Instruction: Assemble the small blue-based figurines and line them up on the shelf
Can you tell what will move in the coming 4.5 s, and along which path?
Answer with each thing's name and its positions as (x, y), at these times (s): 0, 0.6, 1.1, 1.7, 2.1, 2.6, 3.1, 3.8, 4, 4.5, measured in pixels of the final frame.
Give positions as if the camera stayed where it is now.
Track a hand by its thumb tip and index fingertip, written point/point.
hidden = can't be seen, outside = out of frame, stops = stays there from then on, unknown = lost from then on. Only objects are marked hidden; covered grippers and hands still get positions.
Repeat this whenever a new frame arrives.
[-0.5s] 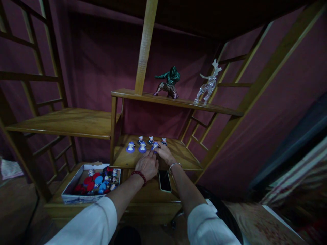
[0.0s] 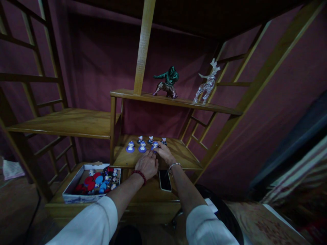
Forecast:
left hand: (157, 159)/(156, 156) (153, 159)/(158, 156) (142, 133)/(144, 132) (142, 140)/(144, 136) (142, 141)/(143, 139) (141, 139)/(143, 138) (141, 139)/(142, 138) (158, 147)/(163, 146) (158, 164)/(164, 161) (158, 161)/(159, 155)

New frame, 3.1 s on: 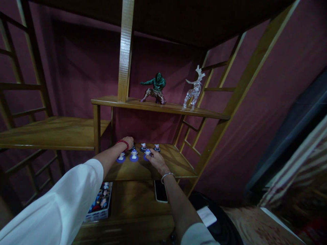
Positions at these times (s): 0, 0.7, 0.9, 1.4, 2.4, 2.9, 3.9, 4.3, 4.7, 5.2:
left hand: (132, 147)/(133, 145) (148, 156)/(154, 154) (148, 174)/(155, 170) (149, 170)/(150, 164) (149, 170)/(148, 165) stops

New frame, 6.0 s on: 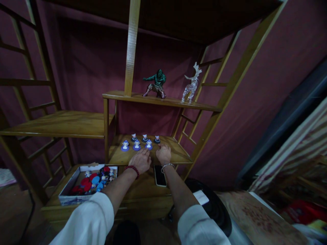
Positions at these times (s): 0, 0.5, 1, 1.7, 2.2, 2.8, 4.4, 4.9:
left hand: (150, 158)/(150, 151) (150, 157)/(150, 152) (150, 158)/(151, 154) (145, 177)/(147, 163) (133, 187)/(140, 177) (113, 199)/(118, 194) unknown
right hand: (159, 150)/(159, 146) (158, 150)/(157, 144) (159, 151)/(154, 149) (151, 167)/(147, 161) (136, 182)/(136, 169) (115, 198)/(113, 189) (101, 189)/(98, 186) (100, 187)/(98, 185)

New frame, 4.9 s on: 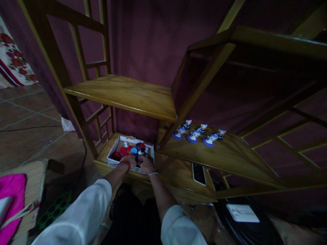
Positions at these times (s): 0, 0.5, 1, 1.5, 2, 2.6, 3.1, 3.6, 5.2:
left hand: (135, 161)/(136, 160) (133, 160)/(137, 153) (134, 157)/(136, 155) unknown
right hand: (139, 163)/(137, 160) (139, 162)/(138, 155) (139, 163)/(138, 153) (141, 162)/(138, 158) (141, 162)/(139, 156) (142, 161)/(143, 154) (142, 161)/(138, 160) stops

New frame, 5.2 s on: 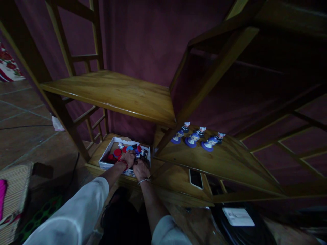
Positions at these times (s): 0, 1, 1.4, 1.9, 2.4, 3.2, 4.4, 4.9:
left hand: (134, 160)/(135, 161) (134, 155)/(135, 158) (132, 154)/(133, 157) (133, 154)/(133, 156) (131, 156)/(133, 153) (121, 155)/(119, 153) stops
right hand: (136, 164)/(134, 163) (136, 162)/(135, 162) (138, 162)/(142, 153) (137, 159)/(137, 158) (135, 160)/(136, 156) (134, 160)/(130, 154) (135, 159)/(137, 149) (135, 156)/(135, 149)

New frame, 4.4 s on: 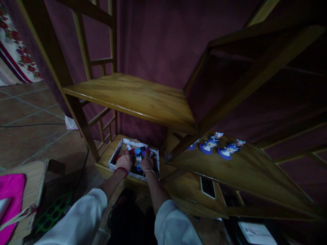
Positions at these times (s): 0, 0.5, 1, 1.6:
right hand: (143, 162)/(145, 152) (143, 159)/(143, 151) (143, 158)/(143, 153) (143, 170)/(139, 167)

